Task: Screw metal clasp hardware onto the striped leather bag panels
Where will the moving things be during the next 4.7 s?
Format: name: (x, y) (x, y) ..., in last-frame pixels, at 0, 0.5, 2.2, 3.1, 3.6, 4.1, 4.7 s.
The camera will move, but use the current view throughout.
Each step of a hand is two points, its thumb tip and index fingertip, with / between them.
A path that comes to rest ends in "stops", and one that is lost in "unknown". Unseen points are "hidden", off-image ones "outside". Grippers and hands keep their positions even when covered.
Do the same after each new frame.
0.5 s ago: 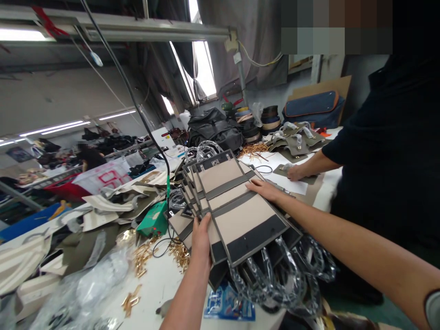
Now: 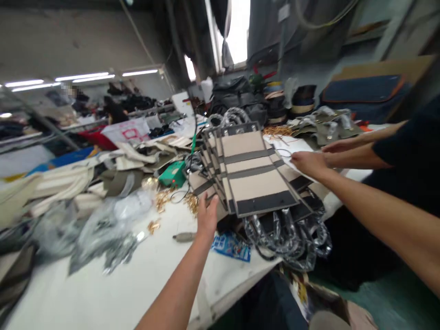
left hand: (219, 199)/(215, 195) (186, 286)/(191, 280) unknown

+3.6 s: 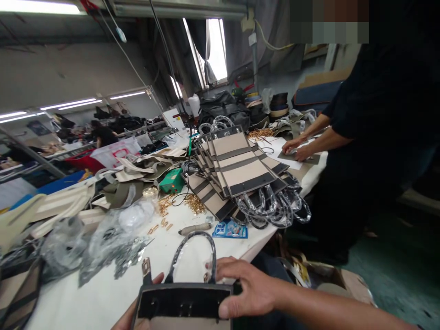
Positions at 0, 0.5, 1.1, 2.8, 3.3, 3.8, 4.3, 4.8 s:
striped beige and black bag panel: (184, 316) (190, 320) outside (198, 293) (195, 280) (181, 323) outside outside
right hand: (221, 323)/(219, 291) (221, 329)/(230, 326) outside (200, 284)/(198, 277) (201, 288)/(199, 274) (205, 287)/(197, 277) (185, 269)/(184, 266) (143, 257)/(144, 251)

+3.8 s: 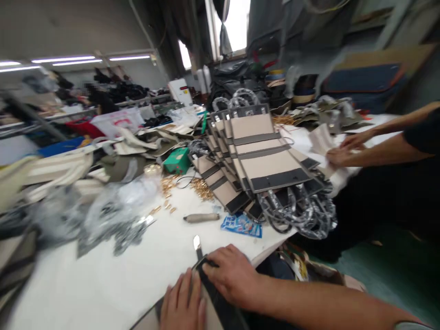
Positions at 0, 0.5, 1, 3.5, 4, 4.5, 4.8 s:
striped beige and black bag panel: (186, 316) outside outside hidden outside outside outside
square silver clasp plate: hidden hidden (149, 228) hidden (219, 304) (223, 300) (224, 298)
left hand: (199, 299)/(205, 271) (207, 312)/(201, 280) (206, 315)/(198, 280) unknown
right hand: (213, 281)/(205, 269) (193, 262)/(191, 256) (145, 236)/(146, 229) unknown

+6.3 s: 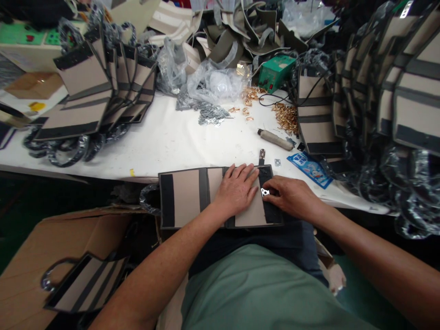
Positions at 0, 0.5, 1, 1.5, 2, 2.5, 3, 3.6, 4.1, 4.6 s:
small silver backing plate: (278, 162) (278, 162) (278, 162) (277, 160) (259, 132) (285, 115) hidden hidden hidden hidden
right hand: (266, 197)/(265, 192) (266, 197)/(266, 189) (268, 196)/(264, 189) (277, 164)/(275, 157) (256, 136)/(256, 138) (289, 118)/(285, 120) (289, 125)/(287, 126) (292, 139)/(288, 137) (294, 147)/(294, 146) (291, 151)/(291, 153)

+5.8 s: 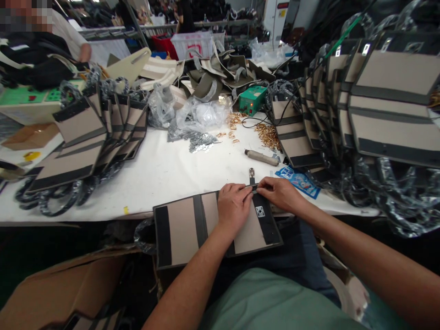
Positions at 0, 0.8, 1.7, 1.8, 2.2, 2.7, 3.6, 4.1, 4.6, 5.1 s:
striped beige and black bag panel: (214, 226) (217, 224) (218, 223) (217, 223) (218, 224) (223, 227) (223, 225) (224, 226) (224, 229) (222, 229)
hand tool with wrapped handle: (262, 158) (258, 155) (271, 179) (269, 179) (265, 180) (270, 180) (261, 178) stops
left hand: (251, 194)/(253, 189) (252, 192)/(256, 191) (253, 192)/(255, 192) (253, 193)/(255, 192) (251, 189)/(248, 188) (253, 190)/(243, 191) stops
right hand: (258, 190)/(260, 192) (256, 160)/(257, 152) (278, 158)/(279, 170) (271, 163)/(274, 175) (253, 177)/(258, 186) (265, 162)/(273, 174) (249, 164)/(259, 177) (248, 171)/(257, 182) (254, 164)/(263, 177) (251, 167)/(259, 180)

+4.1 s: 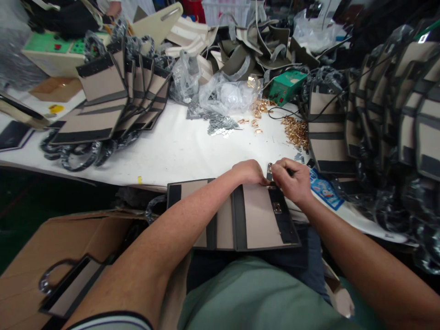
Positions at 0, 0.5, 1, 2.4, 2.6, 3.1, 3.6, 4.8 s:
hand tool with wrapped handle: (283, 175) (290, 177) (288, 177) (288, 263) (288, 262) (288, 262) (292, 263) (295, 207)
left hand: (269, 185)/(260, 184) (268, 184)/(260, 186) (268, 184)/(259, 185) (263, 247)/(277, 217) stops
right hand: (274, 165)/(280, 180) (286, 160)/(292, 175) (281, 162)/(286, 178) (286, 223)/(279, 230) (286, 222)/(279, 230) (283, 223)/(277, 231) (285, 224)/(278, 234) (283, 196)/(288, 210)

